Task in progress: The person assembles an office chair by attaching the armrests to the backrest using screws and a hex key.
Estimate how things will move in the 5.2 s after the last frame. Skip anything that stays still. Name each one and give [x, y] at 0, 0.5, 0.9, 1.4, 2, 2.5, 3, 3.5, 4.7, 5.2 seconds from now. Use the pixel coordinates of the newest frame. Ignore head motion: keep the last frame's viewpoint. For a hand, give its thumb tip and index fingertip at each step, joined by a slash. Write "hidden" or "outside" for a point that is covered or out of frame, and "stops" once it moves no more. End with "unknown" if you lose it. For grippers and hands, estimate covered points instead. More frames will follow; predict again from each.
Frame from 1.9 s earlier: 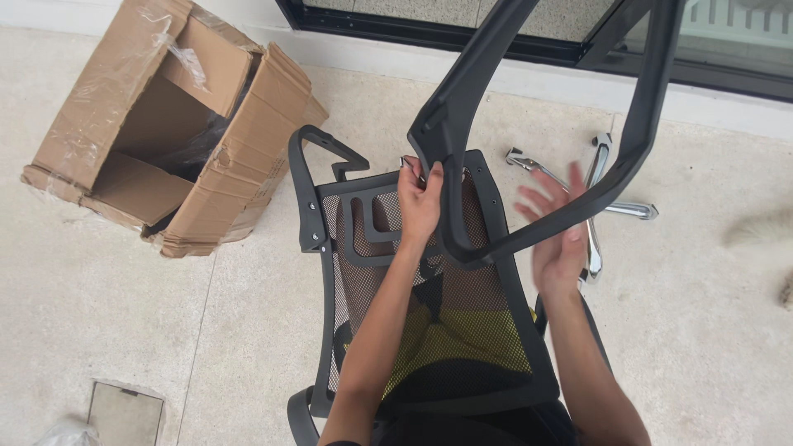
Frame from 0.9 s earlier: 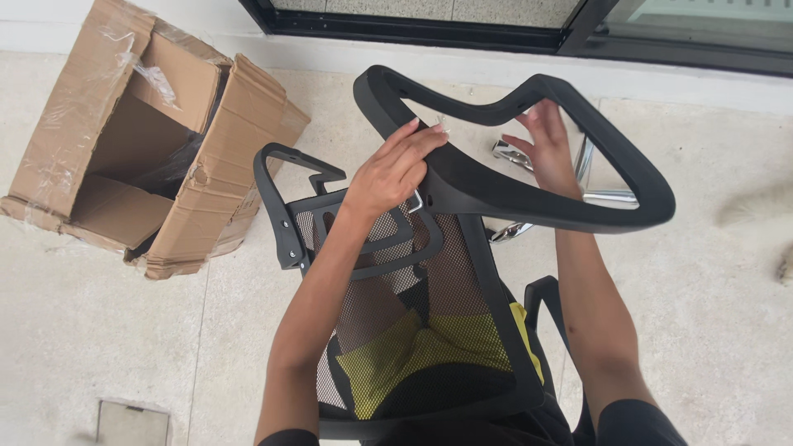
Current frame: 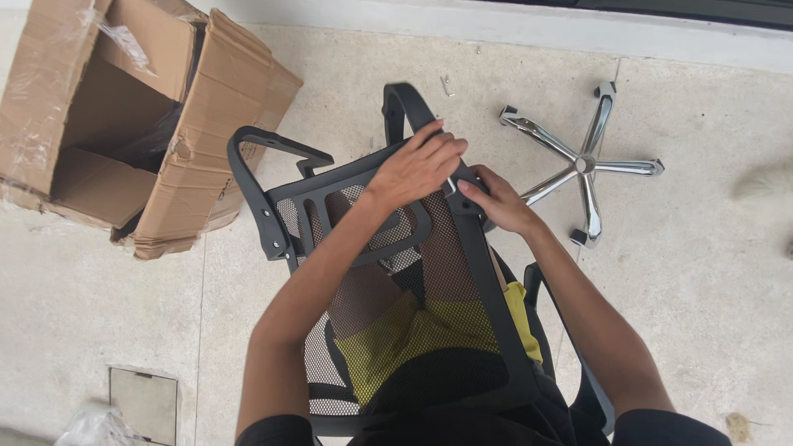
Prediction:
black plastic loop armrest: [428, 139] [424, 140] [390, 127] [366, 140] [322, 159] [270, 189] [262, 194] [280, 181] [274, 170] [270, 169]
black mesh chair backrest: [406, 291] [406, 291] [406, 291] [365, 300] [341, 308] [326, 324] [310, 325] [311, 304] [282, 280] [276, 282]
silver hex key: [450, 186] [365, 134] [378, 137] [368, 160] [324, 179] [290, 208] [280, 209] [290, 197] [276, 188] [272, 186]
left hand: [459, 162]/[450, 160] [370, 128]/[361, 140] [374, 132]/[372, 143] [381, 158]/[354, 162] [336, 171]/[313, 183] [295, 200]/[280, 217] [284, 199]/[270, 219] [297, 185]/[280, 207] [286, 173]/[263, 197] [281, 171]/[260, 196]
right hand: [457, 183]/[458, 179] [455, 168]/[450, 166] [423, 156]/[418, 155] [404, 176]/[397, 158] [359, 191]/[350, 168] [302, 208]/[287, 180] [294, 200]/[283, 187] [364, 164]/[364, 160] [374, 160]/[379, 160] [370, 171]/[367, 168]

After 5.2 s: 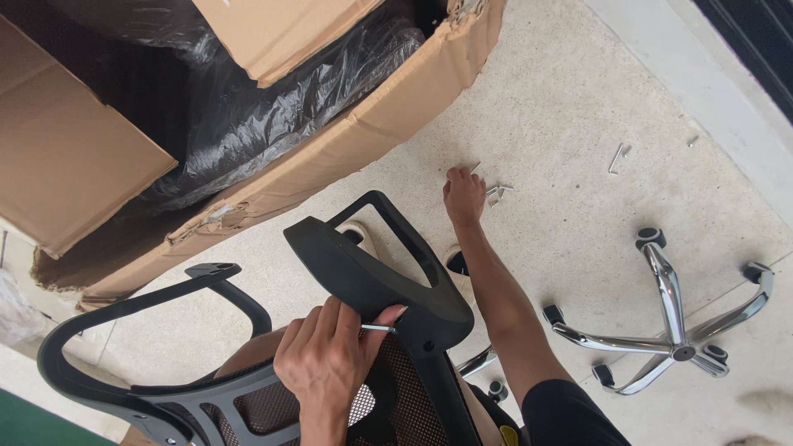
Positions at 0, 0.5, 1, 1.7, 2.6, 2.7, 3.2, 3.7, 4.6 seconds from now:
black plastic loop armrest: [382, 279] [385, 282] [428, 333] outside outside outside outside outside outside
black mesh chair backrest: [310, 415] [314, 423] outside outside outside outside outside outside outside
silver hex key: [378, 328] [380, 329] [426, 372] outside outside outside outside outside outside
small silver screw: hidden [446, 192] [501, 304] outside outside outside outside outside outside
left hand: [403, 307]/[350, 332] [405, 310]/[352, 341] [453, 366]/[396, 370] outside outside/[474, 445] outside/[472, 445] outside outside outside
right hand: [451, 182]/[450, 177] [444, 195]/[444, 190] [506, 308]/[504, 295] outside outside outside outside outside outside

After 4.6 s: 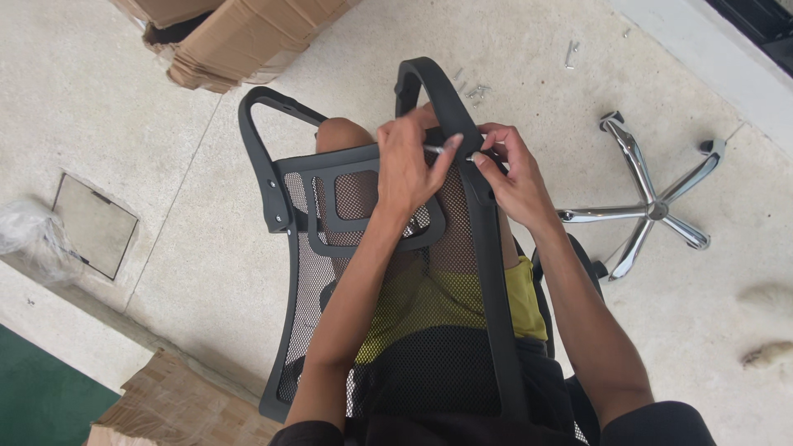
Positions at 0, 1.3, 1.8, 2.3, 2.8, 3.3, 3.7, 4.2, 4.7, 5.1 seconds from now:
black plastic loop armrest: [451, 121] [456, 110] [449, 111] [446, 104] [447, 97] [440, 91] [429, 91] [429, 91] [431, 89] [425, 92]
black mesh chair backrest: [394, 282] [388, 272] [389, 269] [391, 269] [389, 269] [385, 266] [380, 260] [376, 258] [373, 257] [371, 264]
silver hex key: [434, 149] [454, 108] [440, 101] [433, 94] [439, 123] [435, 118] [425, 96] [429, 97] [429, 96] [422, 98]
small silver screw: [471, 159] [473, 157] [501, 167] [491, 167] [487, 152] [464, 132] [459, 133] [448, 136] stops
left hand: [463, 138]/[435, 116] [464, 117]/[444, 106] [450, 111]/[433, 106] [449, 106]/[417, 110] [457, 132]/[431, 122] [453, 134]/[432, 114] [450, 103]/[431, 111] [448, 102]/[433, 107] [448, 100]/[432, 108] [442, 102]/[426, 111]
right hand: [475, 155]/[482, 148] [477, 157]/[476, 152] [509, 163]/[504, 159] [501, 163]/[495, 158] [496, 148]/[494, 143] [468, 130]/[461, 125] [464, 130]/[459, 127] [450, 133]/[447, 130] [452, 142]/[458, 138] [451, 147]/[463, 126]

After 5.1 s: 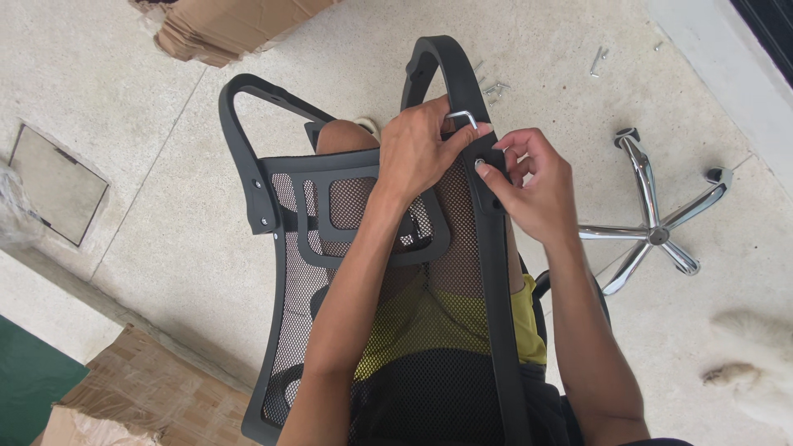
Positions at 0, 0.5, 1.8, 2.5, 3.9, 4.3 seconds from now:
black plastic loop armrest: [466, 109] [462, 112] [467, 112] [470, 109] [491, 115] [497, 120]
silver hex key: [462, 115] [460, 110] [500, 162] [498, 163] [508, 162] [519, 160]
small silver screw: [480, 162] [479, 163] [479, 163] [482, 158] [499, 164] [504, 163]
left hand: [485, 124]/[463, 130] [483, 127]/[437, 137] [492, 127]/[448, 130] [490, 129]/[455, 131] [504, 125]/[470, 129] [508, 126]/[475, 131]
right hand: [482, 169]/[499, 148] [467, 111]/[474, 109] [513, 157]/[526, 171] [501, 168]/[527, 185] [507, 139]/[501, 183] [519, 149]/[544, 180]

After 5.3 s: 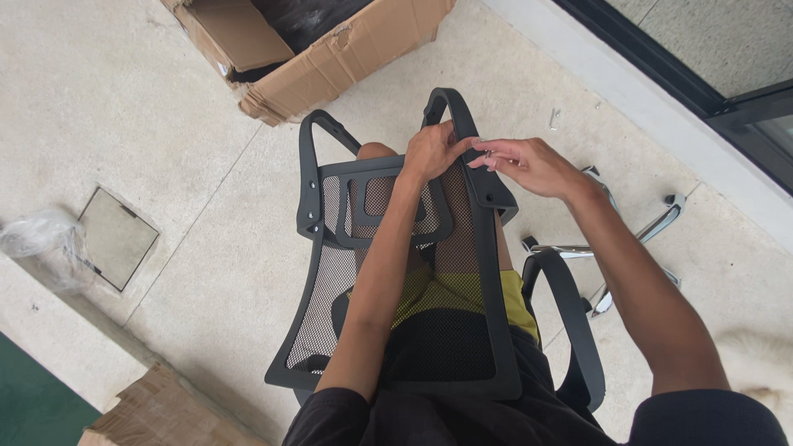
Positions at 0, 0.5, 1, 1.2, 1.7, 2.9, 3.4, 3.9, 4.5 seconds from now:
right hand: [490, 166]/[473, 152] [485, 149]/[493, 161] [483, 151]/[485, 171] [490, 154]/[488, 158] [477, 151]/[492, 177] [476, 162]/[474, 157] [473, 152]/[490, 162] [482, 147]/[483, 142] [466, 151]/[473, 178]

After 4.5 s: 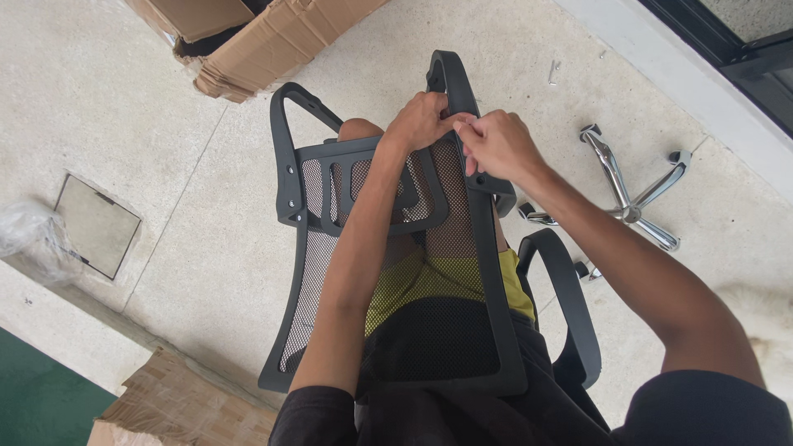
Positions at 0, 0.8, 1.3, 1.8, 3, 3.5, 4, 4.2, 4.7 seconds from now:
left hand: [469, 115]/[450, 127] [468, 118]/[448, 129] [464, 116]/[443, 129] [467, 117]/[449, 127] [466, 122]/[436, 129] [467, 120]/[440, 128] [465, 120]/[434, 129] [469, 121]/[441, 128] [466, 120]/[440, 127]
right hand: [456, 130]/[465, 160] [474, 142]/[468, 140] [457, 132]/[466, 121] [474, 127]/[466, 130] [479, 131]/[457, 124] [465, 142]/[462, 141] [458, 125]/[461, 104] [469, 130]/[461, 112] [463, 124]/[477, 135]

